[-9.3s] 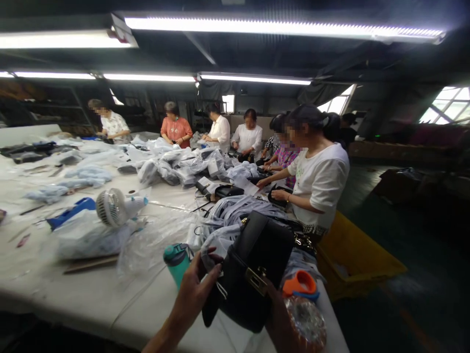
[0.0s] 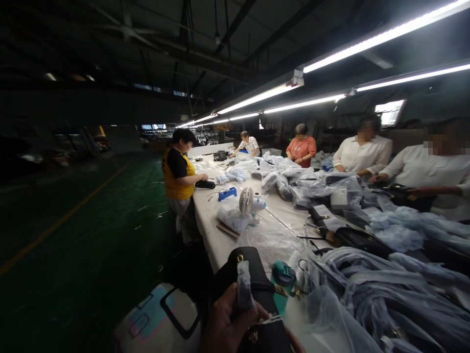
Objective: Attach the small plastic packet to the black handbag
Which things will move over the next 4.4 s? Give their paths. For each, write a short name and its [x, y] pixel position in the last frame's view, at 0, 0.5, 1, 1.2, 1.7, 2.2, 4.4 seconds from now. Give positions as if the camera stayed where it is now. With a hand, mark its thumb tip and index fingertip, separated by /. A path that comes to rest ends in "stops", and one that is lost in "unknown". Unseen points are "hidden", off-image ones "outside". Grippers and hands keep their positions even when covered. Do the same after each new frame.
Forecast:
black handbag with plastic-wrapped handle: [248, 299] [250, 301] [258, 319] [272, 336] [285, 348] outside outside
left hand: [259, 305]/[260, 313] [246, 293]/[250, 296] [269, 323]/[263, 305] [270, 333]/[268, 305] [274, 332]/[276, 326] outside/[287, 351] unknown

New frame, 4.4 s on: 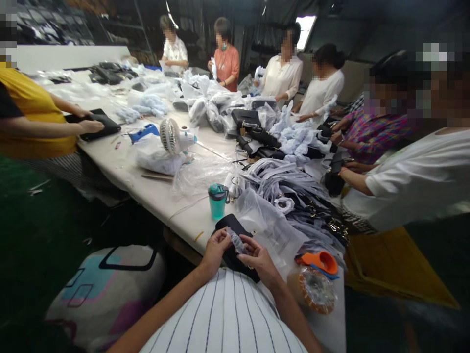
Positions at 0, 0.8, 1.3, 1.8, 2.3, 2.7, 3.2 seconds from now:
black handbag with plastic-wrapped handle: [236, 247] [240, 250] [245, 245] [249, 241] [251, 243] [249, 245] [246, 245]
right hand: [239, 257]/[239, 237] [251, 249]/[251, 239] unknown

